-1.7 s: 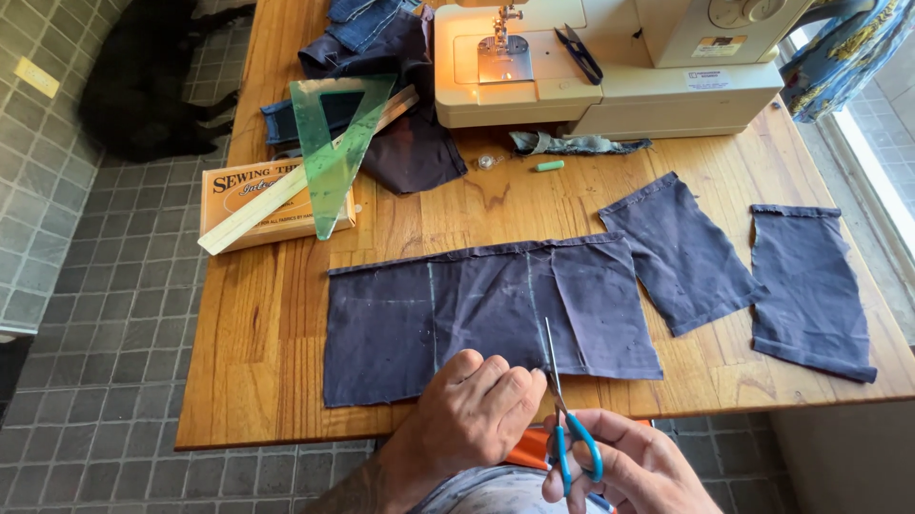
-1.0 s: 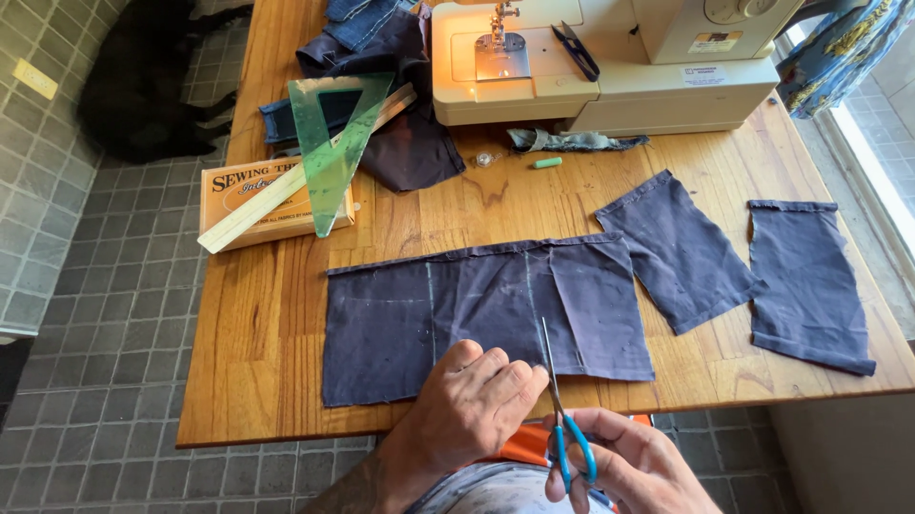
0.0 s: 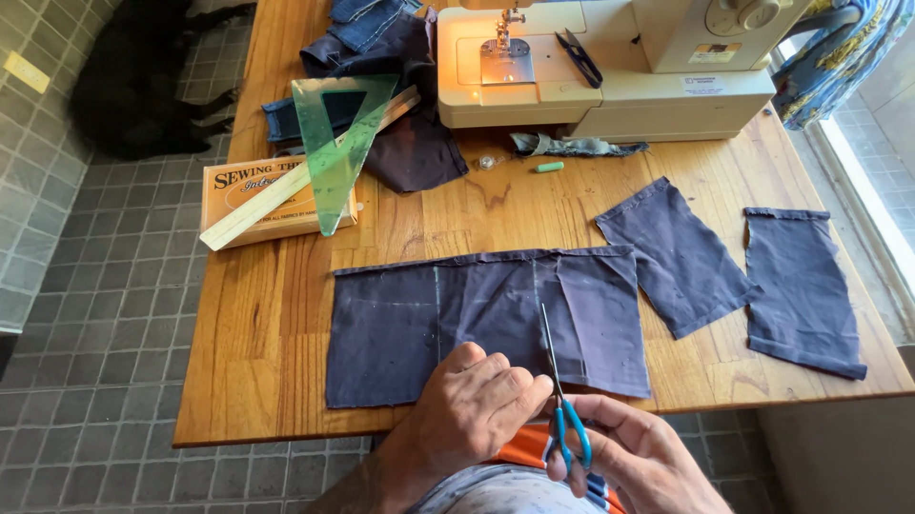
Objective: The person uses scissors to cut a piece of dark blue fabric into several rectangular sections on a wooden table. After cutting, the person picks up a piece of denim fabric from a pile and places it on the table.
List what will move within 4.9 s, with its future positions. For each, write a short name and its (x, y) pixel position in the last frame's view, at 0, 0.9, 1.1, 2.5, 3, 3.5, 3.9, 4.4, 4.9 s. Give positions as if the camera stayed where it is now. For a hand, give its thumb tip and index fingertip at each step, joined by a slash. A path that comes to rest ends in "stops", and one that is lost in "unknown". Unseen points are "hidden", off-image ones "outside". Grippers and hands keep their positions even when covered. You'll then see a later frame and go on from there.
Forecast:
teal-handled scissors: (558, 391) (559, 380) (562, 383) (569, 340) (584, 318) (584, 314) (587, 322) (577, 319) (577, 322)
dark blue fabric with chalk lines: (486, 324) (470, 324) (475, 327) (476, 290) (471, 307) (470, 306) (465, 312) (465, 316) (467, 322)
left hand: (545, 382)/(543, 379) (545, 381)/(537, 380) (547, 382)/(540, 385) (566, 368)/(559, 351) (503, 252)/(513, 241) (520, 254)/(542, 219) (518, 251)/(538, 217) (522, 271)/(547, 218) (525, 278)/(541, 231)
right hand: (580, 433)/(543, 410) (571, 427)/(538, 401) (579, 430)/(547, 403) (599, 373)/(564, 364) (620, 357)/(574, 343) (624, 347)/(572, 329) (625, 359)/(584, 331) (601, 356)/(570, 341) (605, 363)/(568, 341)

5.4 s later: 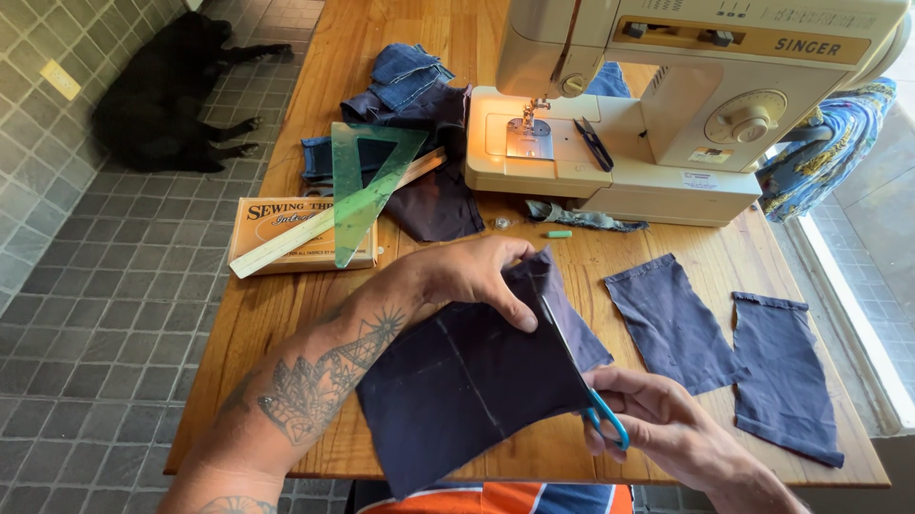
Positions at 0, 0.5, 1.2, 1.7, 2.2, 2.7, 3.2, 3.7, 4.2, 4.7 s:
teal-handled scissors: (585, 383) (609, 392) (616, 391) (616, 385) (608, 376) (606, 371) (607, 367) (605, 363) (603, 355) (599, 348)
dark blue fabric with chalk lines: (479, 373) (499, 384) (508, 381) (506, 377) (502, 380) (502, 383) (504, 379) (502, 384) stops
left hand: (536, 328)/(546, 284) (567, 334)/(568, 288) (577, 322)/(582, 281) (574, 317)/(576, 277) (576, 325)/(577, 281) (578, 332)/(581, 288) (585, 311)/(570, 312) (585, 317)/(567, 316) (581, 310)/(570, 311) (578, 306)/(573, 307)
right hand: (612, 427)/(570, 395) (629, 433)/(588, 407) (636, 435)/(602, 394) (634, 428)/(600, 393) (624, 420)/(589, 384) (618, 414)/(589, 376) (622, 414)/(595, 374) (628, 411)/(599, 369) (619, 403)/(593, 362) (617, 392)/(596, 353)

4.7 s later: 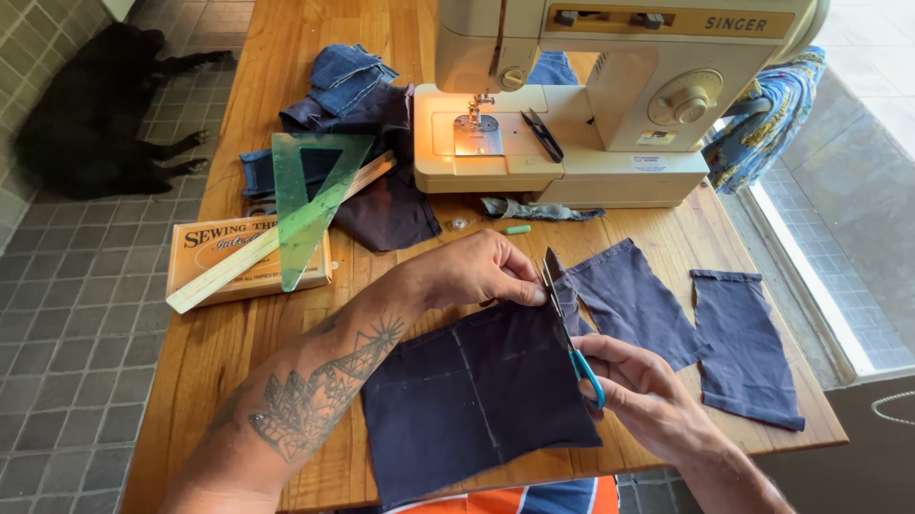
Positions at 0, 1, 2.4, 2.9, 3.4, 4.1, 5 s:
teal-handled scissors: (569, 340) (577, 316) hidden outside (526, 462) (560, 462) (558, 479)
dark blue fabric with chalk lines: (478, 393) (477, 388) (474, 443) (442, 401) (434, 367) (484, 335) (488, 342)
left hand: (544, 301)/(539, 303) (549, 286)/(542, 289) outside (436, 479)/(450, 460) (440, 440)/(415, 423) (494, 361)/(498, 376) (506, 375)/(521, 388)
right hand: (590, 383)/(566, 345) (588, 355)/(570, 324) unknown

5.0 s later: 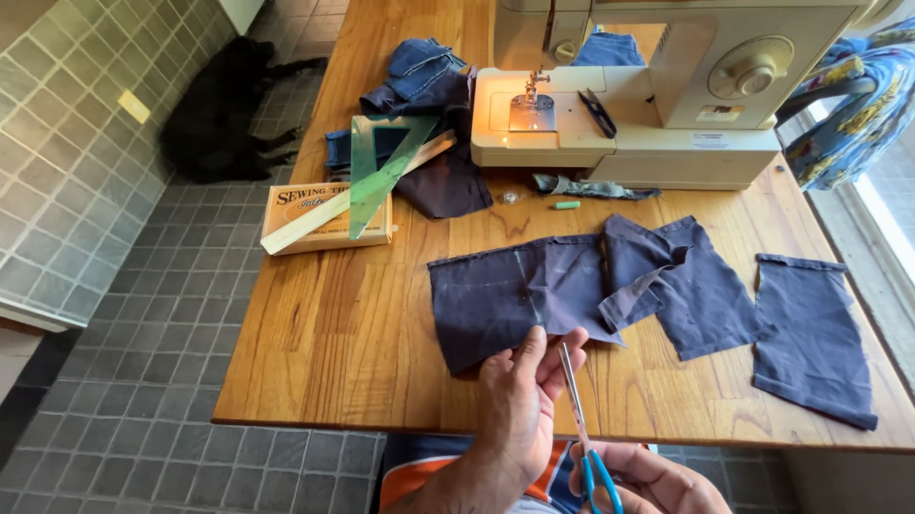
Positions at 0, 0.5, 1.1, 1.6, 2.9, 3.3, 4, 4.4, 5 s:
teal-handled scissors: (585, 440) (575, 431) (558, 388) (560, 390) (559, 401) (550, 392) (555, 399) (557, 398) (545, 377)
dark blue fabric with chalk lines: (523, 297) (521, 303) (518, 309) (520, 310) (527, 352) (518, 353) stops
left hand: (538, 329)/(552, 343) (535, 336)/(545, 345) (528, 345)/(544, 368) (532, 346)/(558, 368) (538, 406)/(549, 422) (532, 409)/(543, 394) (542, 400)/(564, 403) (535, 402)/(545, 407) (538, 406)/(553, 397)
right hand: (599, 493)/(572, 454) (591, 472)/(564, 444) (585, 422)/(544, 413) (583, 431)/(548, 416) (581, 437)/(549, 429) (574, 429)/(537, 418) (581, 428)/(547, 424) (576, 430)/(547, 427) (563, 407)/(535, 409)

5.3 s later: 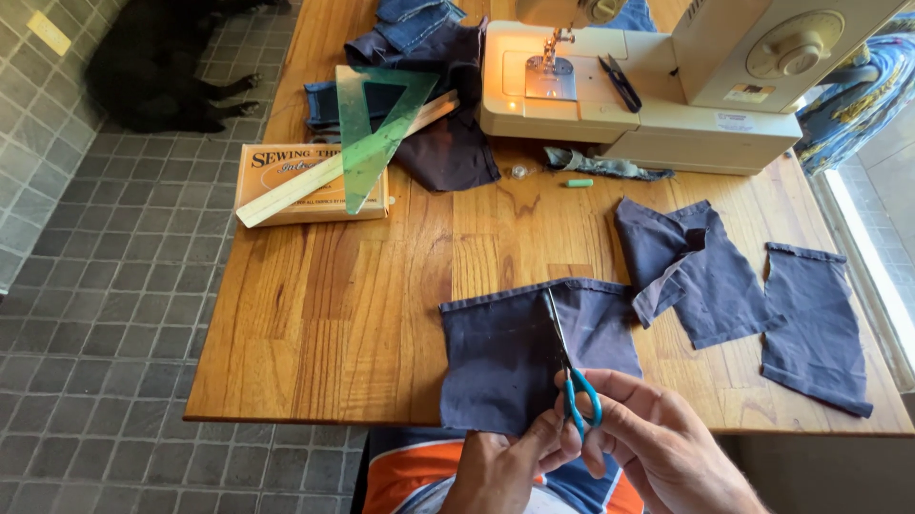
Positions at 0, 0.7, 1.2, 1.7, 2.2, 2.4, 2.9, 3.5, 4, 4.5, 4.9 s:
teal-handled scissors: (568, 366) (565, 356) (561, 336) (559, 313) (551, 303) (554, 286) (570, 247) (547, 201) (538, 189) stops
dark blue fabric with chalk lines: (535, 354) (531, 355) (528, 355) (520, 354) (506, 352) (494, 354) (489, 291) stops
left hand: (566, 403)/(566, 381) (568, 411)/(565, 382) (563, 416)/(559, 382) (556, 421)/(553, 380) (551, 411)/(545, 369) (552, 402)/(541, 365) (532, 359)/(522, 412) (511, 324)/(501, 254) (507, 305)/(483, 251) (412, 5)/(406, 11) (386, 7)/(390, 27)
right hand: (585, 396)/(554, 405) (582, 386)/(550, 385) (582, 363)/(548, 358) (578, 340)/(550, 337) (569, 325)/(542, 322) (557, 316)/(543, 309) (578, 276)/(566, 256) (598, 227)/(571, 220) (501, 261)/(498, 232) (490, 303)/(494, 222) (470, 332)/(494, 209)

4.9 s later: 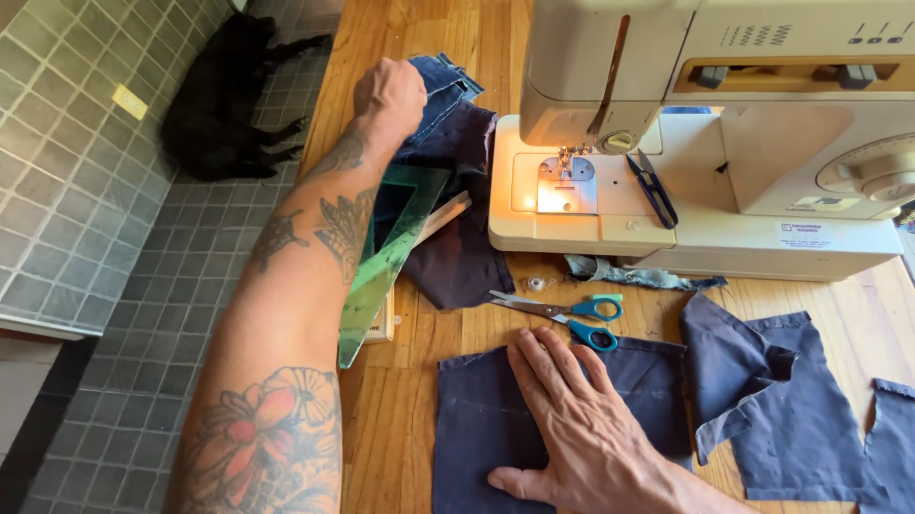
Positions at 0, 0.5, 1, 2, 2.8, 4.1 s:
dark blue fabric with chalk lines: (495, 434) (495, 434) (495, 434) (495, 434) (507, 462) outside
blue denim piece: (433, 90) (350, 78) (475, 506) (457, 454) (445, 446) (442, 433)
left hand: (406, 91)/(411, 111) (309, 30)/(273, 69) outside (431, 412)/(430, 416) (444, 387)/(459, 389) (462, 450)/(451, 448)
right hand: (488, 479)/(512, 345) (497, 487)/(521, 344) outside/(503, 459) (465, 418)/(479, 405) (493, 463)/(488, 366) (546, 435)/(538, 432)

